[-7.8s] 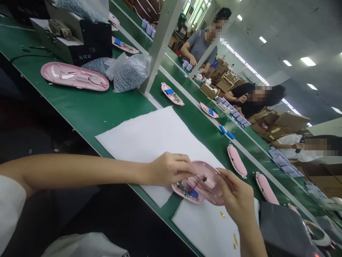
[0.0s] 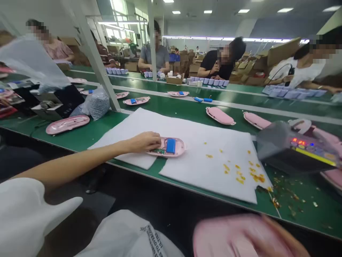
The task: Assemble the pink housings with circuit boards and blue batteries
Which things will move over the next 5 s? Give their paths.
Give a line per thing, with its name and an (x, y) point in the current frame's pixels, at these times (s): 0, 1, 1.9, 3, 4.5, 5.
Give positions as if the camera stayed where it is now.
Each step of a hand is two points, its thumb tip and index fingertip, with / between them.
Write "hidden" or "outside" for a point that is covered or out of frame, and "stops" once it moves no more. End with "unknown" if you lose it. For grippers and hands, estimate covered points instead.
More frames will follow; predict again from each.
pink housing lid with wires: (240, 238) (185, 141) (152, 132) hidden hidden hidden
left hand: (158, 145)/(157, 148) (141, 131)/(146, 132) (144, 127)/(148, 127) unknown
right hand: (233, 189)/(224, 182) (179, 129)/(181, 132) (154, 121)/(151, 122) unknown

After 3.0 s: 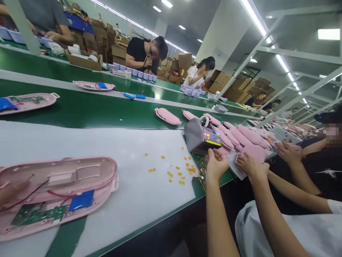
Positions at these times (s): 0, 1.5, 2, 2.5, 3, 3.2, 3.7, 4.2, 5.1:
pink housing lid with wires: hidden hidden hidden (58, 177) outside outside (17, 193) (3, 203) (11, 195)
small piece of yellow tape: hidden hidden hidden (190, 161) (131, 169) (101, 173) outside outside hidden

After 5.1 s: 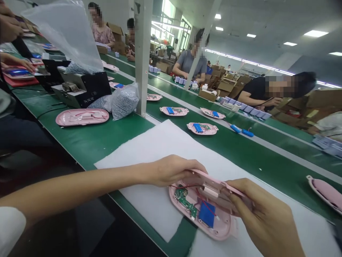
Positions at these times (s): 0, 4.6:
pink housing lid with wires: (215, 189) (319, 188)
pink housing base with circuit board and blue battery: (202, 128) (217, 195)
left hand: (194, 175)/(205, 178) (234, 197)/(224, 189)

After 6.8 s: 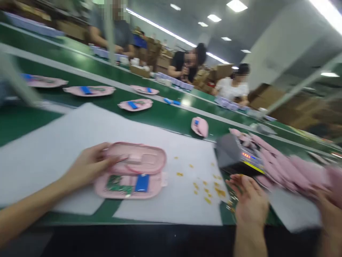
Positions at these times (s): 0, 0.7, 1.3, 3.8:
pink housing lid with wires: (135, 158) (118, 160) (113, 163) (199, 134)
pink housing base with circuit board and blue battery: (136, 105) (136, 105) (136, 105) (136, 179)
left hand: (119, 160)/(112, 159) (101, 157)/(108, 162) (98, 163)/(106, 162) (115, 172)/(116, 169)
right hand: (237, 172)/(234, 176) (109, 156)/(114, 159) (107, 156)/(113, 156) unknown

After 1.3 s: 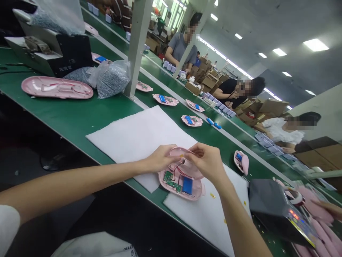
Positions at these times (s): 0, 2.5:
pink housing lid with wires: (186, 163) (263, 172)
pink housing base with circuit board and blue battery: (192, 121) (183, 180)
left hand: (183, 159)/(181, 159) (190, 171)/(185, 167)

